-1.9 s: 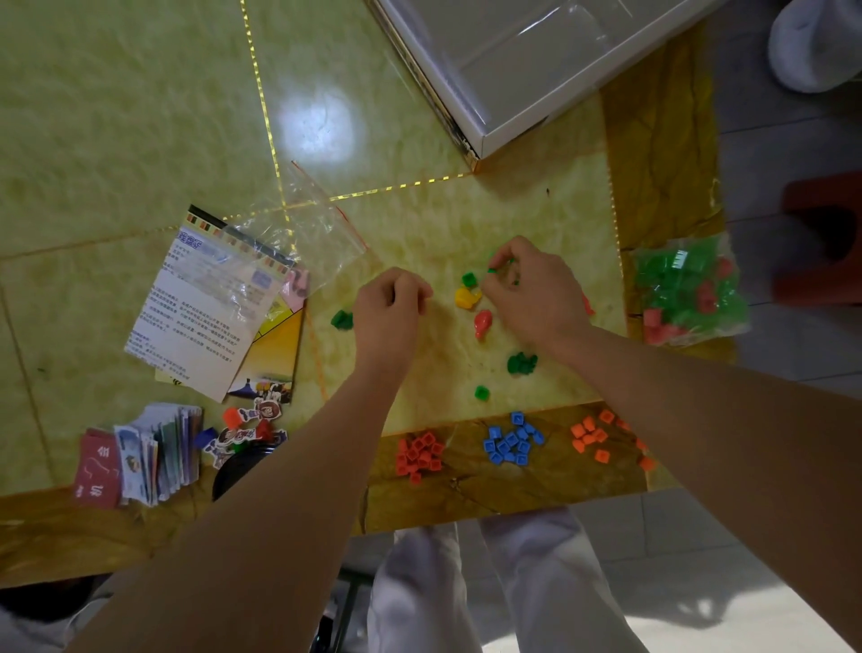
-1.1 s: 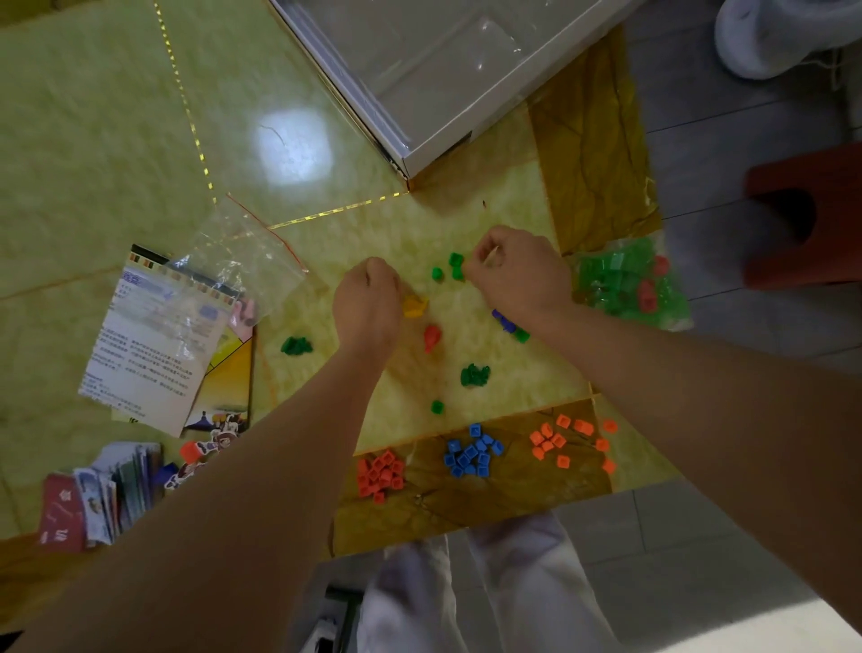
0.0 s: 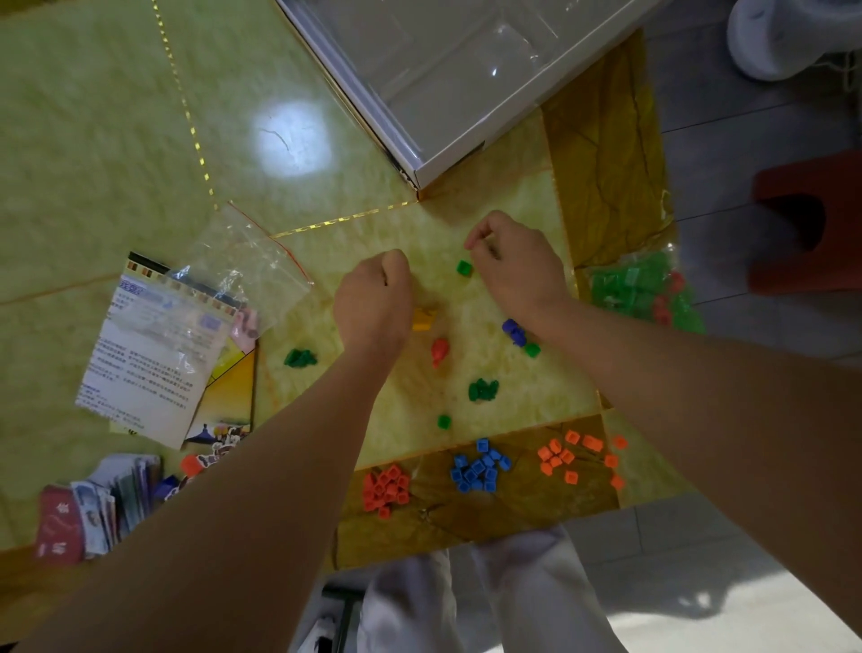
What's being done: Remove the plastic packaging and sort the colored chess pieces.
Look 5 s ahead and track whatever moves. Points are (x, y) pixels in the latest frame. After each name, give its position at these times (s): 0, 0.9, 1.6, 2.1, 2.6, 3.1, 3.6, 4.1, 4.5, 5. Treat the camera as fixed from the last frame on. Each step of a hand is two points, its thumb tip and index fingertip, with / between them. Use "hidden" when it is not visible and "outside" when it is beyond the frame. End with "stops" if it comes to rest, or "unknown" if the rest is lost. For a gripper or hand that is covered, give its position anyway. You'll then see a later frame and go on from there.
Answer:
black toy roulette wheel: (223, 527) (223, 527) (223, 527) (223, 527) (216, 512) (164, 459) (156, 458) stops
handful of small green cubes: hidden (497, 337) (482, 394) hidden hidden hidden hidden hidden hidden (313, 464)
left hand: (389, 259)/(392, 290) (444, 406)/(440, 388) (365, 427)/(380, 452) (288, 530)/(272, 579) (241, 559)/(241, 579) (160, 537)/(168, 555) (233, 523)/(235, 542) (283, 495)/(276, 500) (283, 499)/(275, 489) (273, 534)/(265, 503)
right hand: (474, 242)/(470, 245) (489, 335)/(488, 361) (469, 395)/(450, 431) (312, 499)/(310, 520) (249, 525)/(262, 558) (190, 508)/(197, 499) (279, 500)/(287, 515) (284, 480)/(289, 470) (294, 498)/(294, 479) (312, 530)/(287, 493)

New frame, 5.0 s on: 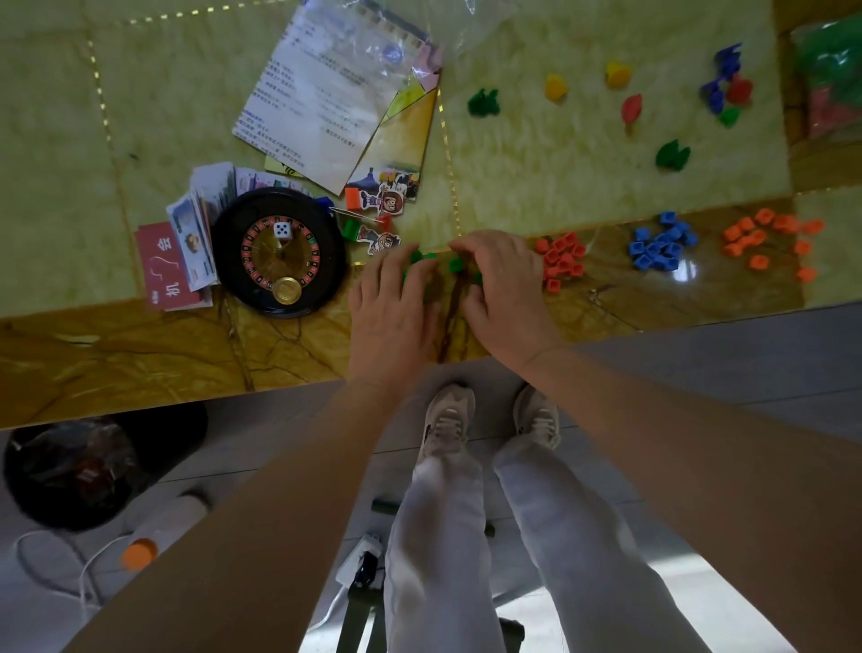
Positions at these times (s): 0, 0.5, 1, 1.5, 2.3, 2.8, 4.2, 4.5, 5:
handful of small green cubes: (451, 265) (446, 276) (459, 275) (447, 278) (456, 294) stops
dark green plastic figure: (483, 102) (483, 102) (483, 102) (483, 102) (483, 102) (479, 124) hidden hidden hidden
yellow plastic figure: (556, 86) (556, 86) (556, 86) (556, 86) (556, 86) (556, 86) (621, 87) (633, 87) (635, 94)
red plastic figure: (632, 110) (632, 110) (632, 110) (632, 110) (632, 110) (632, 110) (721, 57) (718, 71) (714, 93)
left hand: (431, 300)/(424, 265) (429, 308)/(410, 257) (437, 291)/(431, 225) (411, 289)/(411, 246) (317, 236)/(322, 219) (393, 160)/(391, 155) (614, 79)/(631, 70) (623, 87)/(645, 71) (680, 171)/(670, 82)
right hand: (479, 292)/(457, 246) (489, 295)/(483, 240) (490, 296)/(488, 242) (457, 292)/(444, 241) (395, 198)/(392, 161) (479, 144)/(473, 113) (698, 57)/(689, 77) (769, 83)/(768, 99) (721, 120)/(749, 83)

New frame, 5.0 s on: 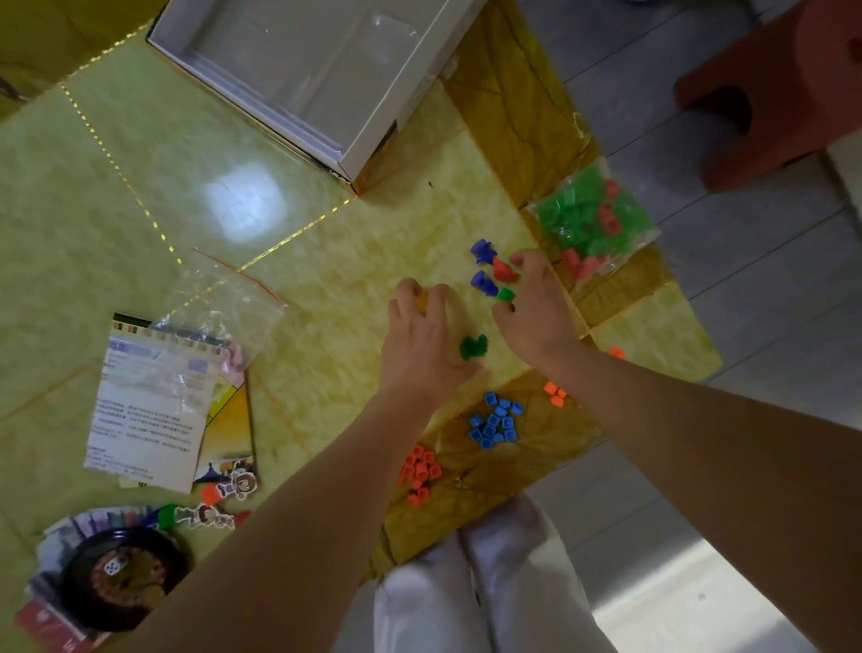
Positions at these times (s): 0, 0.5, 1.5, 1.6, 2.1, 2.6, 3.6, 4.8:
instruction sheet and folded game board: (164, 407) (164, 407) (164, 407) (164, 407) (164, 407) (164, 407) (164, 407) (156, 388)
dark green plastic figure: hidden (521, 298) (393, 417) (383, 438) (357, 476) (420, 386) (476, 323) (477, 308)
dark green plastic figure: (473, 347) (480, 322) (480, 322) (480, 322) (480, 322) (480, 322) (470, 335) (493, 312)
yellow plastic figure: (422, 303) (443, 322) (435, 327) (435, 327) (435, 327) (435, 327) (461, 311) (454, 292)
left hand: (481, 362)/(442, 289) (455, 332)/(435, 278) (372, 415)/(375, 422) (350, 445)/(350, 442) (319, 514)/(319, 494) (349, 445)/(346, 421) (424, 309)/(423, 272) (177, 432)/(161, 406)
right hand: (499, 300)/(511, 258) (506, 292)/(512, 261) (362, 429)/(364, 412) (358, 441)/(351, 430) (362, 475)/(347, 461) (424, 388)/(415, 377) (464, 348)/(459, 229) (240, 368)/(267, 382)

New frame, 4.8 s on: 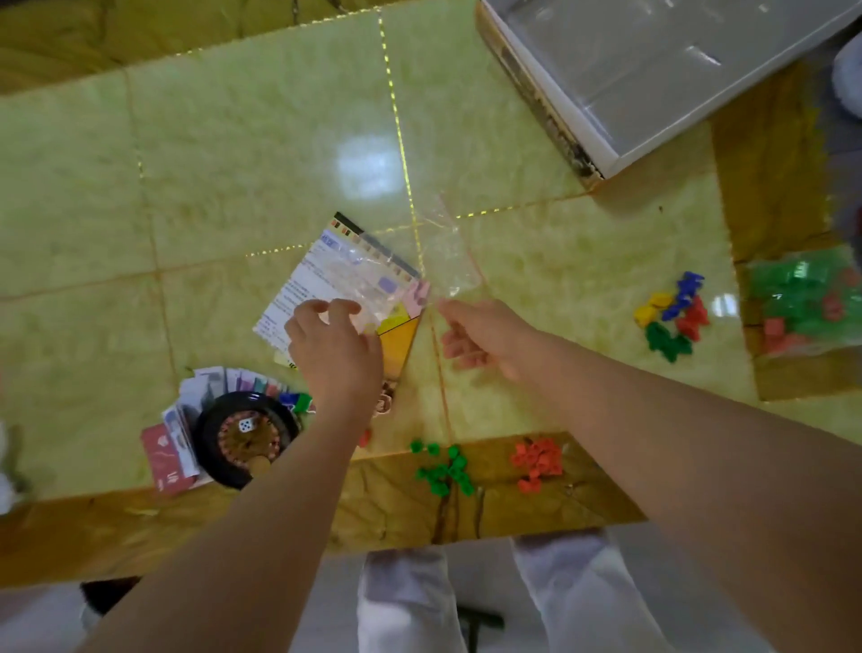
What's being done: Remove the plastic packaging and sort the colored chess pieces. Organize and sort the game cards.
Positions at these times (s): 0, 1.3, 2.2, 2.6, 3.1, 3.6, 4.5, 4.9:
black toy roulette wheel: (245, 439) (245, 439) (209, 428) (197, 424) (197, 430) (190, 436) (195, 416) (167, 494)
instruction sheet and folded game board: (345, 289) (481, 228) (496, 214) stops
empty clear zip bag: (444, 259) (530, 251) (537, 232) stops
cartoon character standees: (377, 404) (377, 404) (310, 414) (283, 434) (277, 468) (253, 519) (134, 554) (134, 554)
left hand: (358, 333)/(350, 306) (344, 332)/(342, 306) (266, 444)/(256, 383) (252, 440)/(247, 385) (285, 453)/(278, 441) (234, 485)/(231, 467) (138, 469)/(145, 442) (115, 482)/(127, 469)
right hand: (435, 302)/(444, 323) (490, 261)/(485, 301) (355, 425)/(339, 379) (340, 438)/(313, 402) (335, 451)/(308, 394) (326, 487)/(303, 457) (253, 406)/(265, 401) (225, 454)/(228, 463)

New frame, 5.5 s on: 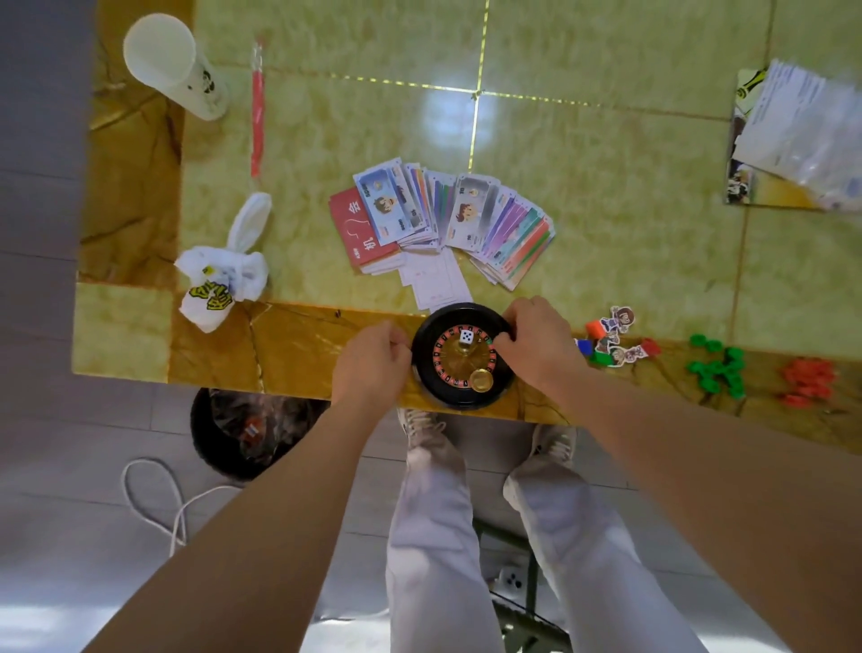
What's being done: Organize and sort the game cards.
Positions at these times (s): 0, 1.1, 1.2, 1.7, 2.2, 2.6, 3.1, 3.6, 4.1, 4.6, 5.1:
stack of play money: (455, 215) (448, 200) (446, 198) (465, 191) (465, 191) (451, 197) (450, 188) (446, 179) (468, 183) (422, 138) (288, 238)
red game cards: (360, 226) (388, 209) (391, 210) (390, 214) (390, 214) (392, 207) (407, 212) (405, 209) (410, 206) (394, 206) (394, 206)
left hand: (396, 341)/(404, 341) (388, 216)/(366, 195) (391, 217)/(364, 185) (299, 272)/(304, 232) (248, 268)/(255, 241) (381, 212)/(390, 195) (395, 225)/(411, 206) (395, 225)/(412, 202) (400, 221)/(404, 199) (408, 154)/(420, 171) (279, 234)/(279, 245)
right hand: (500, 326)/(507, 316) (458, 191)/(513, 192) (452, 186)/(514, 157) (405, 223)/(403, 193) (399, 194)/(409, 188) (434, 185)/(528, 205) (427, 189)/(478, 197) (437, 188)/(445, 190) (497, 197)/(492, 176) (423, 153)/(410, 134) (410, 214)/(476, 209)

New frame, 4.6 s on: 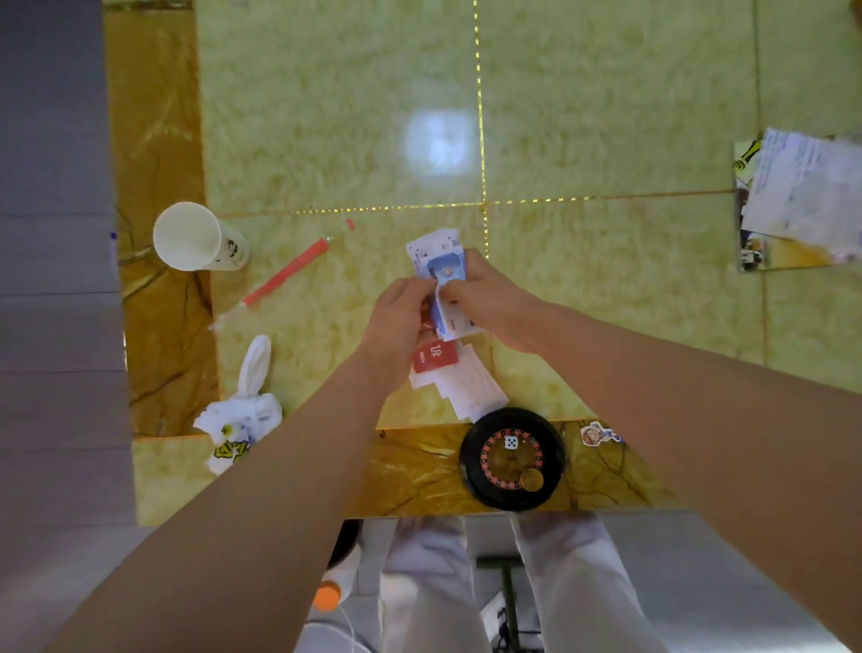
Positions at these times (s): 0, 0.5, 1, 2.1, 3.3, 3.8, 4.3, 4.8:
stack of play money: (446, 280) (327, 377) (296, 384) stops
red game cards: (434, 347) (434, 347) (434, 347) (433, 332) (407, 336) (392, 369) (416, 429) (417, 451)
yellow and white game cards: (466, 382) (466, 382) (460, 376) (419, 355) hidden hidden (428, 454) (381, 439)
left hand: (432, 290)/(442, 295) (315, 370)/(317, 379) (363, 365)/(371, 328) (379, 348)/(372, 319) (361, 359)/(368, 339) (406, 363)/(424, 363) (414, 426)/(439, 410) (397, 449)/(405, 440)
right hand: (447, 290)/(433, 277) (438, 332)/(498, 312) (480, 373)/(489, 359) (424, 345)/(468, 314) (412, 366)/(441, 310) (381, 401)/(411, 330) (413, 430)/(426, 386) (427, 429)/(430, 419)

